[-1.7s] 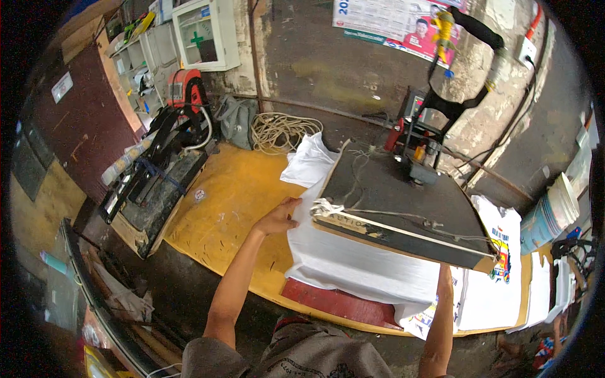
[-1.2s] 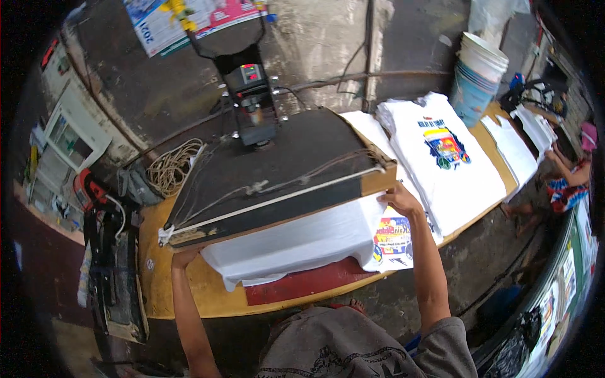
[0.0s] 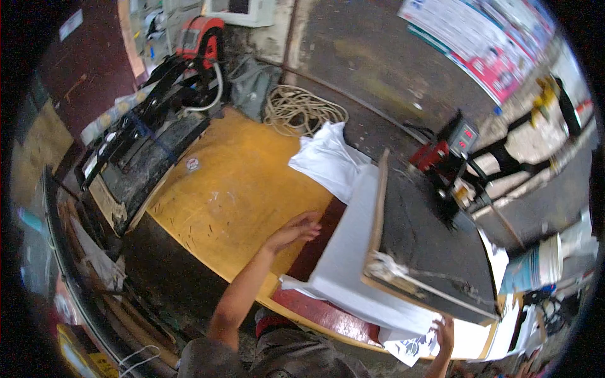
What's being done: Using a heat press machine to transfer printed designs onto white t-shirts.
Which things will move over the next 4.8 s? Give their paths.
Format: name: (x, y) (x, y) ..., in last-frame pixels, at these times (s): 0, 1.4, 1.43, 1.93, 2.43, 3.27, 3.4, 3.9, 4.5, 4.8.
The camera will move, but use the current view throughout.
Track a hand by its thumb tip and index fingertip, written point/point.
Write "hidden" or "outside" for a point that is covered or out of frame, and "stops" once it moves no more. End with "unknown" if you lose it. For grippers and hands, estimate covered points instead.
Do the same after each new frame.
printed transfer paper sheet: (414, 342) (417, 324) (417, 324) (442, 348) outside outside outside (385, 312) (385, 270) (384, 275)
left hand: (313, 226)/(315, 217) (292, 338)/(295, 335) (299, 343)/(302, 340) (386, 376)/(385, 370) (383, 370)/(386, 362) outside/(305, 370) (311, 359)/(319, 342) (329, 302)/(337, 283) (349, 249)/(353, 232) (370, 295)/(374, 279)
right hand: (438, 323)/(441, 315) (398, 356)/(402, 347) (399, 356)/(402, 347) (416, 374)/(416, 367) outside/(428, 376) outside outside (416, 337)/(426, 323) (425, 285)/(431, 276) (403, 262)/(416, 244)

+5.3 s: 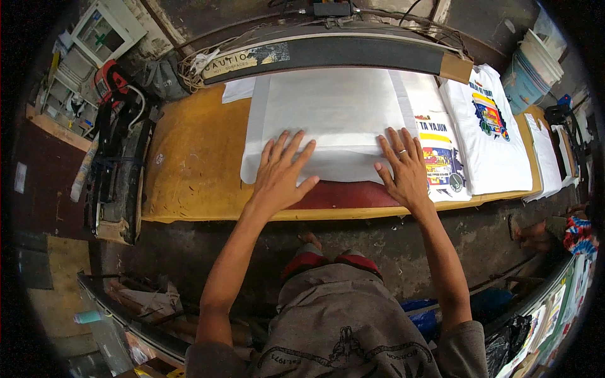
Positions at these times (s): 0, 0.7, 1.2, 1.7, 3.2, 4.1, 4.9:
black heat press lid with lever handle: (333, 43) (333, 43) (333, 43) (333, 43) (308, 75) (323, 86) (316, 81)
left hand: (314, 177)/(313, 143) (301, 180)/(296, 147) (292, 181)/(283, 145) (285, 184)/(273, 148) (347, 57)/(348, 50) (339, 76)/(336, 70) (352, 81)/(347, 73)
right hand: (379, 162)/(384, 135) (385, 166)/(393, 139) (388, 168)/(398, 141) (395, 169)/(405, 141) (347, 83)/(352, 76) (336, 88)/(346, 89) (350, 92)/(358, 89)

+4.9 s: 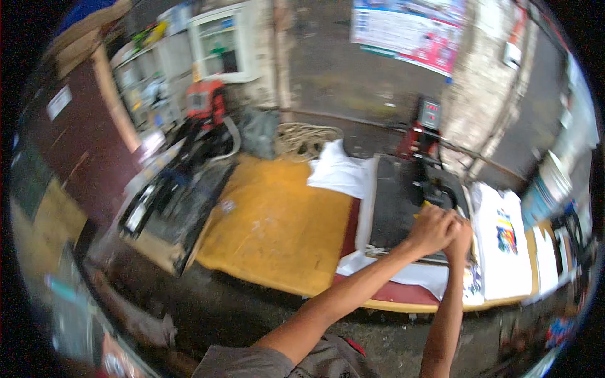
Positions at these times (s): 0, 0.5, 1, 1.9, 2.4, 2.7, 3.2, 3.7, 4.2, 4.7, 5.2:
left hand: (457, 224)/(453, 216) (452, 226)/(451, 216) (446, 240)/(451, 212) (432, 250)/(454, 208) (442, 268)/(448, 265) (441, 267)/(440, 265) (441, 266)/(445, 263) (444, 268)/(442, 266) (431, 277)/(425, 272) (313, 311)/(310, 314) (396, 286)/(391, 284)
right hand: (442, 225)/(446, 223) (438, 226)/(443, 224) (435, 231)/(443, 226) (436, 232)/(444, 224) (442, 222)/(442, 222) (440, 223)/(441, 223) (441, 222)/(441, 222) (441, 221)/(441, 221) (436, 231)/(442, 223) (438, 237)/(437, 213) (431, 238)/(430, 219)

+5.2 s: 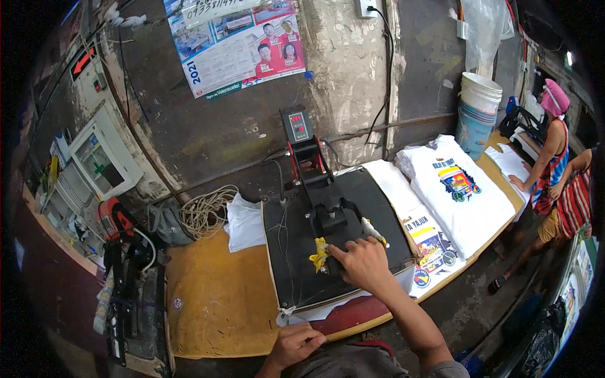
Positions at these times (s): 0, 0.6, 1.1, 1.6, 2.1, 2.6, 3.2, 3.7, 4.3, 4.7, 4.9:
left hand: (325, 336)/(319, 335) (362, 191)/(346, 170) (354, 185)/(346, 169) (335, 184)/(334, 181) (331, 221)/(331, 201) (330, 224)/(333, 205) (330, 223)/(332, 205) (333, 224)/(333, 206) (357, 247)/(355, 241) (360, 252)/(357, 242) (364, 252)/(359, 241)
right hand: (347, 267)/(333, 250) (343, 258)/(341, 252) (339, 258)/(337, 250) (338, 261)/(337, 253) (342, 269)/(339, 260) (341, 271)/(338, 263) (341, 273)/(338, 264) (343, 270)/(336, 258) (316, 217)/(326, 205) (322, 211)/(329, 208) (324, 210)/(330, 208)

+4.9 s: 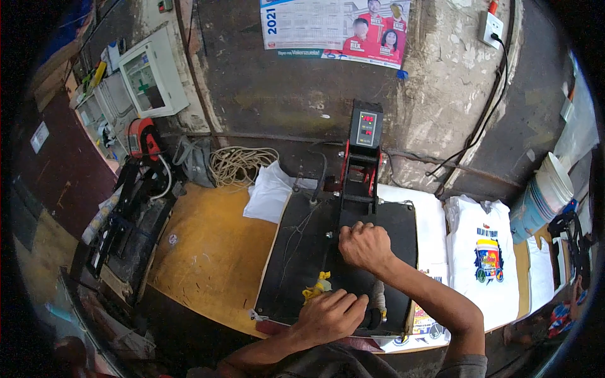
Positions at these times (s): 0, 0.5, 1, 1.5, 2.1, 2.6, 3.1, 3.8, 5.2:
left hand: (361, 310)/(362, 298) (363, 313)/(356, 307) (354, 310)/(348, 308) (341, 290)/(336, 287) (346, 242)/(327, 218) (338, 258)/(338, 231) (350, 286)/(349, 271) (356, 287)/(350, 277) (357, 287)/(349, 279)
right hand: (349, 237)/(356, 237) (361, 247)/(371, 236) (366, 307)/(369, 294) (423, 323)/(423, 317) (428, 330)/(430, 329) (427, 334)/(429, 333) (419, 331)/(421, 331) (414, 323)/(413, 312) (405, 329)/(402, 320)

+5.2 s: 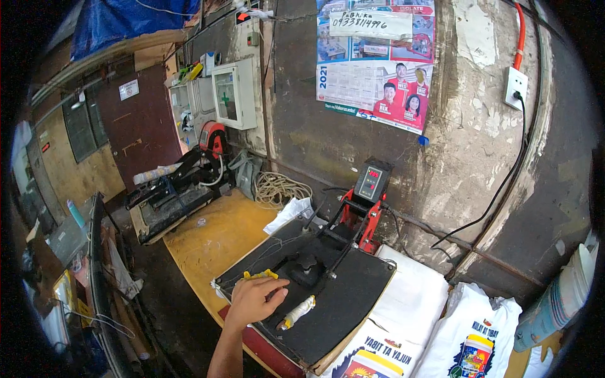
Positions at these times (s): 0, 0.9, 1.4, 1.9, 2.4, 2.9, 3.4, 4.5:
black heat press lid with lever handle: (307, 283) (309, 287) (307, 286) (313, 289) stops
left hand: (285, 292)/(285, 285) (294, 304)/(295, 294) (221, 265)/(225, 258) (210, 277)/(207, 267) (210, 277)/(207, 267) (207, 277)/(206, 269) (207, 273)/(204, 261) (208, 275)/(205, 264)
right hand: outside (381, 365)/(381, 367) (259, 295)/(271, 302) (268, 293)/(271, 306) (269, 292)/(272, 306) (269, 292)/(273, 304) (267, 291)/(272, 303) (263, 287)/(269, 300)

